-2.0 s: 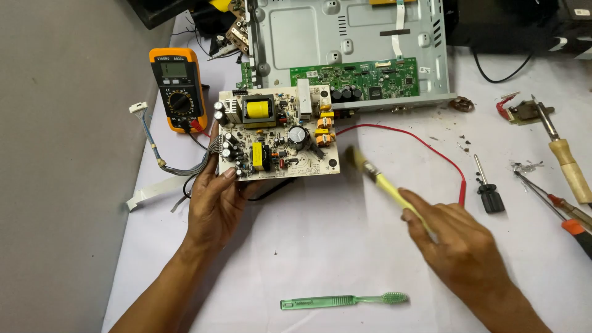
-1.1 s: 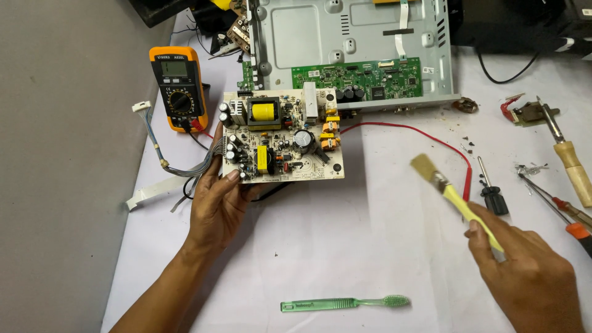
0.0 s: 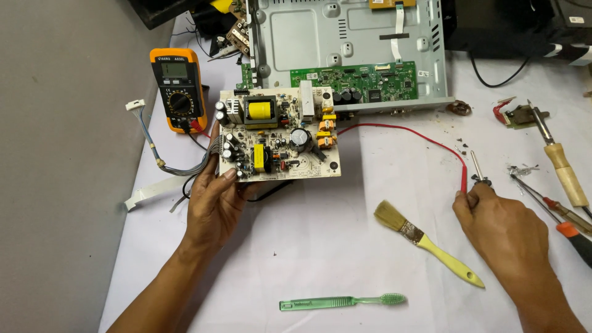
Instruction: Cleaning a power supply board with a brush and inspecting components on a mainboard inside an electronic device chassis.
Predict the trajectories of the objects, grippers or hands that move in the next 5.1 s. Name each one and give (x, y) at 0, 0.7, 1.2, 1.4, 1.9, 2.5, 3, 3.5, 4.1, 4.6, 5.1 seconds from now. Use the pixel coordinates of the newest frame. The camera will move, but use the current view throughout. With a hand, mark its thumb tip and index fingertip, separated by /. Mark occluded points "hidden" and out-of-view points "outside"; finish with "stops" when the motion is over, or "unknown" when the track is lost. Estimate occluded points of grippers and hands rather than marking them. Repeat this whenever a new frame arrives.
power supply circuit board: (278, 134) (278, 133) (271, 128) (274, 128) (274, 129) (286, 137) (310, 155) (311, 155) (330, 173) (341, 187) (347, 190)
yellow-handled paintbrush: (427, 243) (427, 243) (428, 242) (417, 230) (372, 148) (407, 151) (477, 153) (458, 144) (490, 165) (481, 183) (522, 150)
red multimeter probe with lead: (463, 183) (492, 263) hidden hidden hidden hidden (491, 243) stops
left hand: (234, 172)/(223, 137) (234, 171)/(217, 127) (227, 168)/(209, 125) (228, 170)/(213, 127) (228, 170)/(211, 125) (240, 173)/(234, 139) (267, 187)/(251, 139) (267, 187)/(253, 139) (294, 201)/(279, 151) (306, 210)/(313, 186) (309, 217)/(322, 204)
right hand: (465, 197)/(479, 208) (498, 276)/(509, 263) (443, 272)/(445, 251) (439, 261)/(435, 235) (399, 164)/(363, 143) (425, 173)/(411, 149) (487, 173)/(484, 148) (458, 160)/(461, 140) (497, 188)/(499, 175) (509, 198)/(497, 176) (549, 171)/(540, 149)

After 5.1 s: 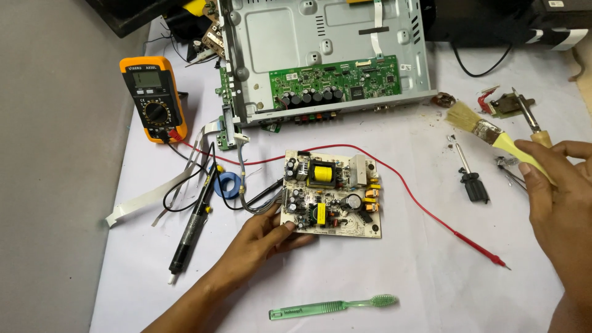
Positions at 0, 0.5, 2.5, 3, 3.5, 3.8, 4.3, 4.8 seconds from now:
yellow-handled paintbrush: (506, 143) (438, 169) (429, 181) stops
left hand: (293, 224)/(307, 209) (297, 232)/(308, 249) (264, 198)/(273, 188) (247, 188)/(247, 176) (266, 186)/(268, 181) (275, 189)/(275, 182) (242, 164)/(240, 160) (270, 198)/(272, 200)
right hand: (533, 164)/(523, 142) (463, 193)/(461, 169) unknown

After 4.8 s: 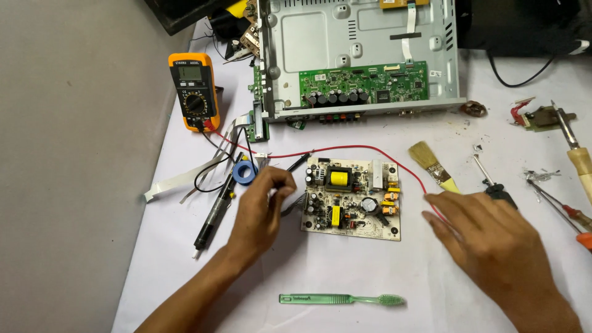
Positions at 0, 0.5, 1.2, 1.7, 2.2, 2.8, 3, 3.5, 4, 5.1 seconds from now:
left hand: (291, 188)/(292, 191) (354, 269)/(356, 269) (355, 280)/(354, 275) (311, 224)/(316, 215) (290, 191)/(291, 183) (291, 190)/(289, 182) (291, 194)/(294, 187) (292, 195)/(295, 187) (292, 196)/(296, 189) (312, 214)/(312, 192)
right hand: (425, 217)/(428, 196) (372, 300)/(359, 276) (369, 294)/(355, 280) (462, 204)/(463, 209) (491, 172)/(485, 168) (407, 223)/(406, 201) (399, 231)/(395, 206) (397, 230)/(396, 206) (397, 227)/(394, 204) (389, 218)/(390, 199)

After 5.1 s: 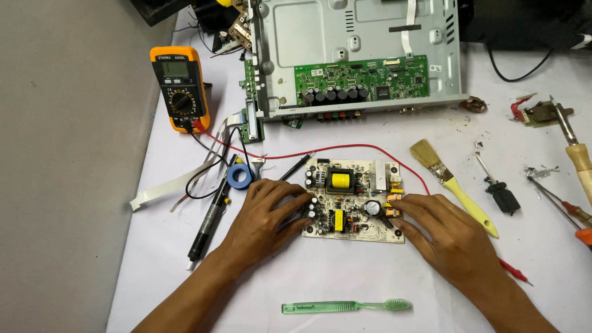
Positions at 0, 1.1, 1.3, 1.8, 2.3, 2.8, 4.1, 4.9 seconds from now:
power supply circuit board: (353, 201) (373, 199) (378, 201) (383, 204) (385, 204) (387, 203) (392, 200) (397, 195)
left hand: (312, 219)/(312, 196) (309, 219)/(300, 177) (314, 226)/(308, 183) (315, 230)/(308, 188) (315, 231)/(308, 188) (317, 233)/(310, 188) (310, 225)/(306, 188) (287, 246)/(285, 243)
right hand: (394, 222)/(394, 202) (384, 224)/(385, 218) (390, 224)/(391, 222) (394, 230)/(397, 226) (396, 232)/(401, 224) (397, 232)/(403, 224) (400, 233)/(410, 218) (416, 223)/(433, 203)

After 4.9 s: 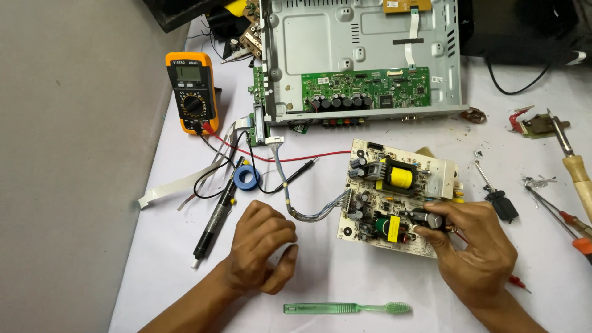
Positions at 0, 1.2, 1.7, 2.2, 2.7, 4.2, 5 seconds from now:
power supply circuit board: (400, 199) (386, 217) (361, 193) stops
left hand: (292, 244)/(290, 241) (337, 253)/(343, 207) (318, 228)/(320, 185) (313, 223)/(315, 180) stops
right hand: (417, 226)/(434, 208) (418, 228)/(401, 213) (414, 230)/(398, 209) (396, 240)/(386, 217) (397, 245)/(388, 228) (404, 258)/(396, 228) (405, 248)/(393, 221)

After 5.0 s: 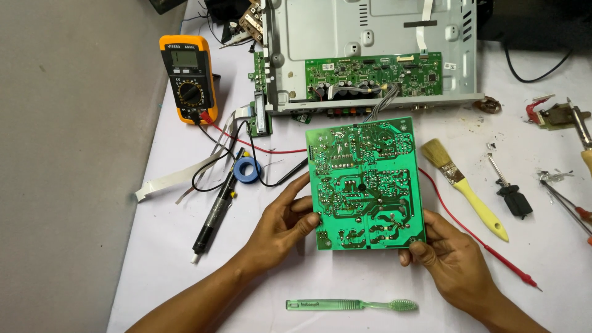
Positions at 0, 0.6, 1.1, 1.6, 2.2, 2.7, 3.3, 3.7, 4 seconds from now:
power supply circuit board: (365, 184) (363, 183) (364, 184) (358, 188) (354, 192) (358, 186) (359, 178) (318, 145) (317, 144)
yellow-handled paintbrush: (465, 188) (465, 188) (465, 188) (465, 188) (465, 188) (465, 188) (465, 188) (463, 186) (473, 172)
left hand: (316, 217)/(316, 169) (318, 221)/(315, 169) (316, 217)/(315, 169) (328, 212)/(315, 169) (324, 208)/(311, 170) (293, 188)/(311, 165) (311, 198)/(313, 162) (288, 183)/(274, 146) (290, 181)/(276, 147)
right hand: (413, 244)/(400, 215) (408, 235)/(399, 209) (408, 243)/(400, 212) (394, 255)/(395, 221) (389, 260)/(394, 221) (395, 250)/(391, 219) (399, 232)/(396, 207) (465, 191)/(473, 175) (478, 186)/(484, 168)

